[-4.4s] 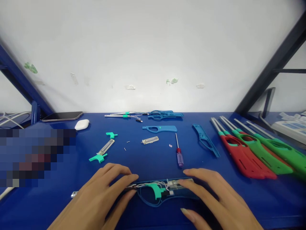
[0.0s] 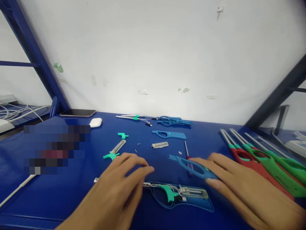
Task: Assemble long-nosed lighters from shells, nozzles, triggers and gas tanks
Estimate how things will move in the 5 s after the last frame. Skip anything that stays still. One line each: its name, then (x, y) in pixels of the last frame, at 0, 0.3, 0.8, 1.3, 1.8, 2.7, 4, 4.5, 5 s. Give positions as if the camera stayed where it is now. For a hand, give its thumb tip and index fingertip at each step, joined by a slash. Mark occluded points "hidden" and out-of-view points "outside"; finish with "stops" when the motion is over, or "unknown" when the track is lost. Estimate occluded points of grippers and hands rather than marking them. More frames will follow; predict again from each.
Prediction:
blue long-nosed lighter body with nozzle: (158, 190) (155, 190) (154, 191) (154, 191) (154, 191) (154, 192) hidden (162, 200) (163, 200)
blue lighter cover shell: (197, 169) (184, 185) (178, 194) (177, 196) (175, 196) (178, 199) hidden (193, 211) (186, 204)
left hand: (140, 179)/(157, 172) (139, 187)/(146, 173) (145, 189)/(159, 175) (144, 187)/(158, 181) (143, 188)/(158, 184) (142, 186)/(156, 185) unknown
right hand: (212, 185)/(194, 161) (192, 198)/(178, 171) (182, 204)/(170, 180) (179, 208)/(169, 182) (184, 223)/(168, 183) (184, 212)/(168, 182) unknown

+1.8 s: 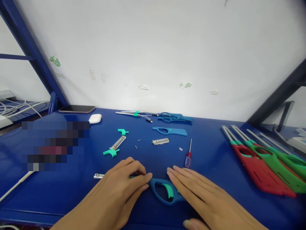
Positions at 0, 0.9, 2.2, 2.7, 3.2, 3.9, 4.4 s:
blue long-nosed lighter body with nozzle: (154, 187) (155, 188) hidden (166, 195) (169, 196) (161, 188) (161, 188)
blue lighter cover shell: (175, 192) (179, 194) hidden (196, 206) (190, 199) (182, 191) (182, 191)
small screwdriver with purple-red handle: (189, 155) (189, 155) (189, 155) (189, 155) (189, 155) (189, 155) (194, 162)
right hand: (184, 218)/(168, 179) (184, 207)/(168, 178) unknown

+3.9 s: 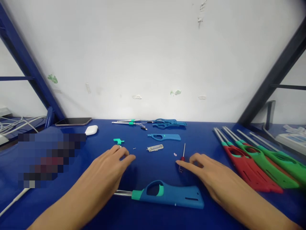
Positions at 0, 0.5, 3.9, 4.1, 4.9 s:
small screwdriver with purple-red handle: (183, 159) (187, 166) hidden hidden (232, 177)
left hand: (120, 161)/(133, 161) (129, 151)/(130, 157) (197, 194)/(200, 204) (198, 195)/(200, 203) (194, 189)/(200, 194)
right hand: (203, 171)/(177, 162) (201, 161)/(187, 164) unknown

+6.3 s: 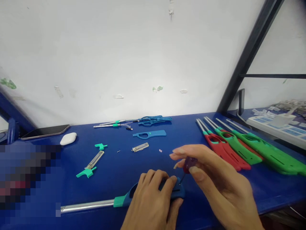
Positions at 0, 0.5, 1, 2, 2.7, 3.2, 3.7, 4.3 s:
small screwdriver with purple-red handle: (187, 168) (189, 174) (191, 167) (193, 174) (190, 175) (190, 171) (191, 178) (191, 179)
right hand: (189, 168)/(180, 153) (191, 174)/(192, 160) (194, 164)/(182, 151) (194, 170)/(185, 155) (197, 170)/(181, 160) (190, 170)/(183, 158) (193, 174)/(182, 161) (196, 180)/(180, 164)

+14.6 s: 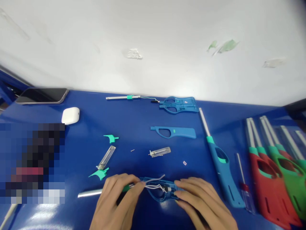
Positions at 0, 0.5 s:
left hand: (129, 188)/(143, 185) (128, 190)/(137, 177)

